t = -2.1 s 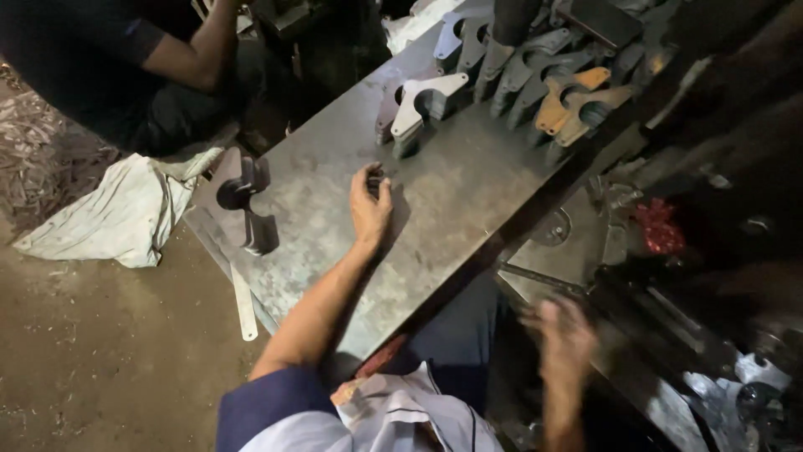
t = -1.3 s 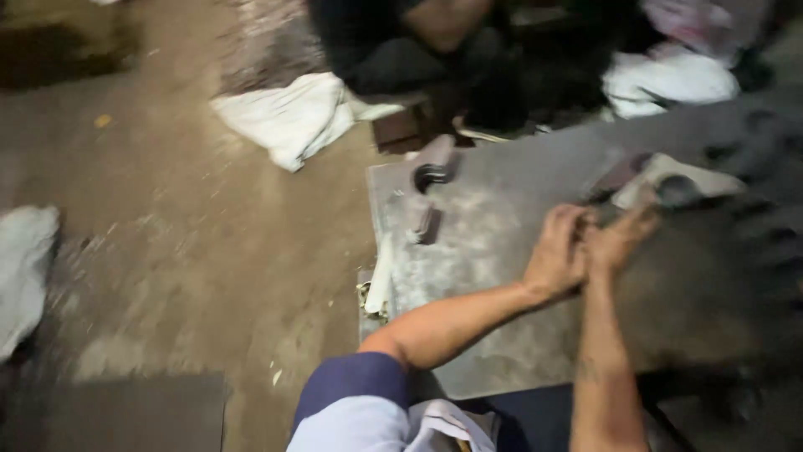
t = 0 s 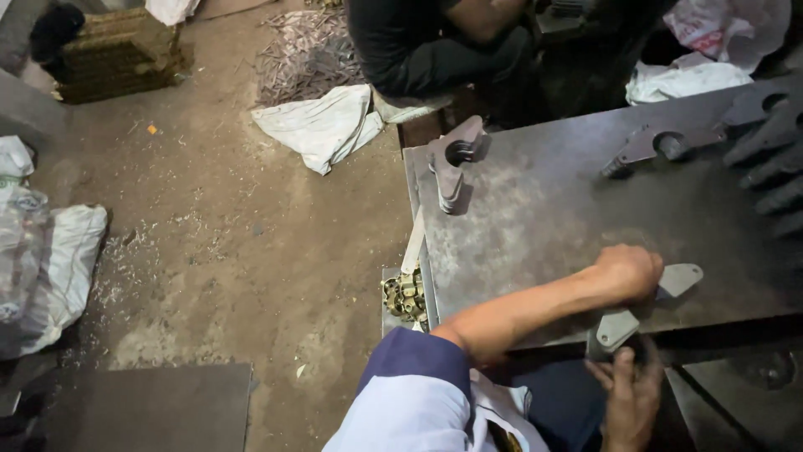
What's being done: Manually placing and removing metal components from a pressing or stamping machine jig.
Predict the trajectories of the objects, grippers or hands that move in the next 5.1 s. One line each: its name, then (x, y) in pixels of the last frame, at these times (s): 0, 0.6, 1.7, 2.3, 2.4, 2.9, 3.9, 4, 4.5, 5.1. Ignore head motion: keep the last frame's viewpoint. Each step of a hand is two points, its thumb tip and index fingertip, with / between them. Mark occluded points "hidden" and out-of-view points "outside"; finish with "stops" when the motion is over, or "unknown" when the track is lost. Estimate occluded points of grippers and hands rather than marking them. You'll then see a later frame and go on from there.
stack of gray metal plates: (652, 296) (647, 327) (771, 429) (772, 416) (774, 416) (793, 416) (796, 407) stops
left hand: (641, 305)/(644, 284) (644, 309)/(639, 304) (770, 417)/(766, 401) (800, 408)/(801, 400) outside outside outside outside outside outside
right hand: (620, 351)/(649, 339) (606, 358)/(593, 350) (704, 443)/(696, 427) outside/(708, 424) outside/(715, 421) outside/(711, 415) outside outside outside outside

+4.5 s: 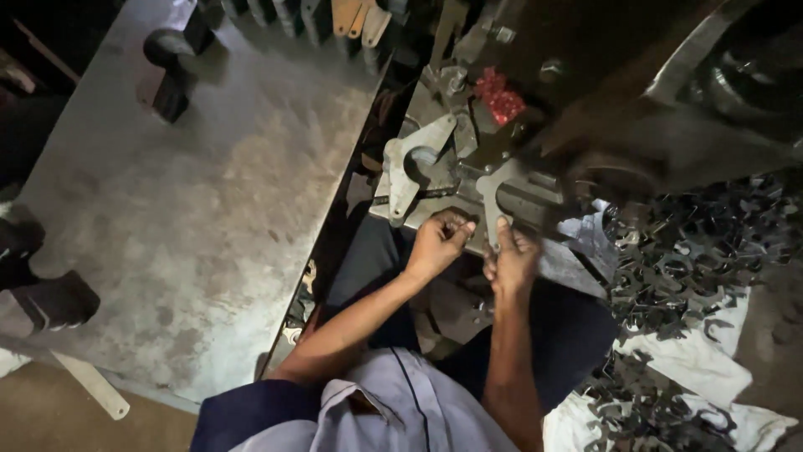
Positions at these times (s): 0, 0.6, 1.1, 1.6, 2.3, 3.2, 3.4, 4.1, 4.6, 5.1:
gray notched metal plate: (493, 196) (497, 194) (503, 195) (520, 193) (519, 200) (552, 198) (545, 199) (751, 245) hidden hidden
gray notched metal plate: hidden hidden hidden hidden hidden hidden (409, 141) (482, 208) (496, 196) (518, 189)
left hand: (473, 224)/(466, 231) (481, 254)/(479, 256) (485, 255)/(480, 258) (506, 219)/(519, 195) (504, 205)/(513, 197) (426, 150)/(396, 134) (412, 152)/(387, 152) (481, 205)/(467, 210) (497, 188)/(483, 199) (503, 221)/(512, 193)
right hand: (505, 221)/(498, 242) (508, 218)/(495, 235) (512, 218)/(501, 236) (557, 234)/(531, 228) (522, 250)/(522, 244) (541, 225)/(537, 215) (542, 224)/(564, 210) (625, 249)/(638, 248) (506, 230)/(496, 235) (553, 241)/(521, 236)

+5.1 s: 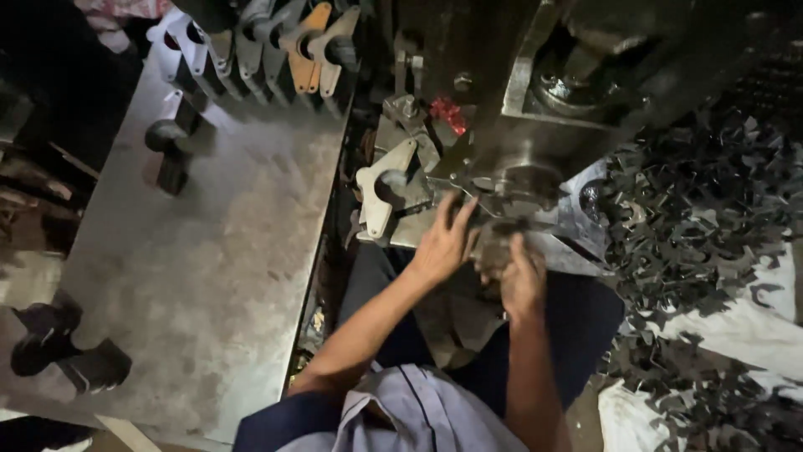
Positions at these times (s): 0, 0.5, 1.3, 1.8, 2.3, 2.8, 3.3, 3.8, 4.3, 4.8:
gray notched metal plate: (474, 197) (478, 204) (502, 211) (636, 195) hidden hidden hidden hidden hidden hidden
gray notched metal plate: hidden hidden (374, 173) (443, 232) (464, 209) (474, 203) (460, 211) (494, 209) (496, 207) (584, 232)
gray notched metal plate: hidden hidden hidden hidden hidden hidden hidden hidden (373, 175) (436, 230)
left hand: (470, 229)/(469, 202) (469, 216)/(472, 216) (365, 183)/(349, 191) (441, 228)/(432, 233) (465, 206)/(455, 219) (460, 254)/(451, 222) (462, 212)/(470, 208) (435, 240)/(436, 234) (365, 186)/(347, 190) (436, 225)/(429, 224)
right hand: (518, 236)/(490, 239) (497, 242)/(489, 233) (503, 222)/(531, 213) (625, 221)/(602, 207) (477, 237)/(472, 240) (520, 233)/(480, 237) (512, 243)/(499, 235) (501, 236)/(492, 223) (516, 214)/(535, 206) (609, 234)/(577, 226)

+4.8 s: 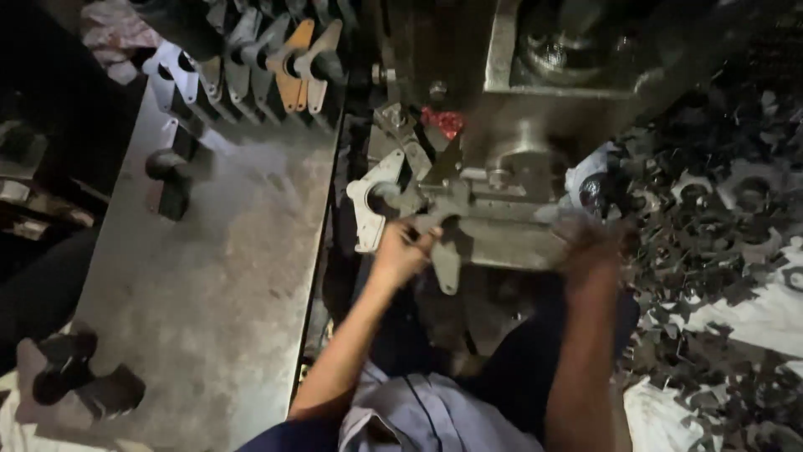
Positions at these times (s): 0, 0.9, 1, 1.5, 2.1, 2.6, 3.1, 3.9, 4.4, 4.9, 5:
gray notched metal plate: (439, 231) (480, 205) (485, 203) (485, 222) (501, 209) (498, 213) hidden hidden hidden hidden hidden
gray notched metal plate: hidden hidden hidden hidden hidden (374, 186) (419, 233) (450, 216) (487, 203) (480, 215) (484, 211)
left hand: (438, 226)/(432, 225) (468, 250)/(458, 221) (476, 226)/(474, 201) (470, 238)/(476, 227) (415, 211)/(413, 200) (369, 197)/(350, 207) (415, 228)/(404, 230) (439, 235)/(429, 235) (468, 210)/(470, 194) (451, 250)/(452, 242) (430, 241)/(431, 234)
right hand: (615, 230)/(583, 223) (525, 238)/(486, 245) (521, 232)/(495, 232) (503, 240)/(496, 233) (509, 237)/(503, 224) (511, 222)/(535, 202) (607, 229)/(597, 227) (467, 233)/(462, 238) (524, 229)/(507, 219) (504, 245)/(497, 227) (504, 243)/(497, 228)

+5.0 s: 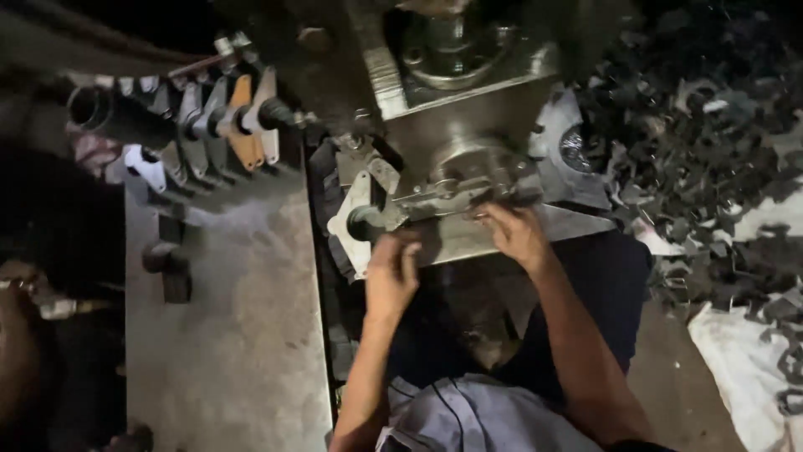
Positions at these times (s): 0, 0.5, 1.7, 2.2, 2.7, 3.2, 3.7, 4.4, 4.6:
gray notched metal plate: hidden (349, 208) (433, 208) (453, 206) (448, 200) (467, 205) (478, 188) hidden hidden
gray notched metal plate: hidden hidden hidden hidden hidden (349, 214) (333, 212) (438, 217) (435, 213)
left hand: (413, 245)/(412, 239) (349, 219)/(329, 234) (430, 206)/(424, 223) (452, 224)/(443, 201) (433, 235)/(434, 223) (350, 220)/(323, 226) (317, 218)/(326, 229) (431, 207)/(432, 219) (433, 224)/(424, 234)
right hand: (491, 223)/(479, 211) (480, 210)/(501, 181) (458, 222)/(456, 226) (496, 211)/(477, 212) (472, 221)/(465, 217) (478, 218)/(479, 196) (504, 199)/(512, 191) (461, 232)/(457, 240) (459, 229)/(454, 234)

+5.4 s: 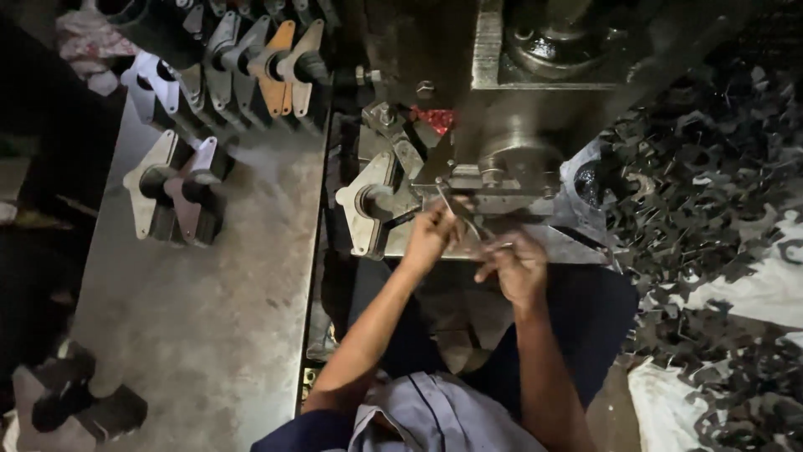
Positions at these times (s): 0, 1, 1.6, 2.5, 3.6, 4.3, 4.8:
gray notched metal plate: (458, 210) (482, 200) hidden hidden hidden hidden hidden
gray notched metal plate: hidden (357, 189) (452, 212) (482, 213) (481, 205) (665, 158) hidden
brownish notched metal plate: hidden hidden hidden hidden (371, 188) (431, 234) (457, 210)
left hand: (458, 211)/(467, 210) (348, 201)/(336, 213) (452, 210)/(446, 221) (468, 226)/(467, 203) (368, 199)/(344, 201) (426, 232)/(422, 234) (458, 201)/(448, 216)
right hand: (498, 244)/(488, 243) (517, 210)/(528, 194) (517, 232)/(497, 234) (517, 223)/(493, 220) (496, 222)/(511, 207) (608, 212)/(593, 207) (478, 231)/(473, 235)

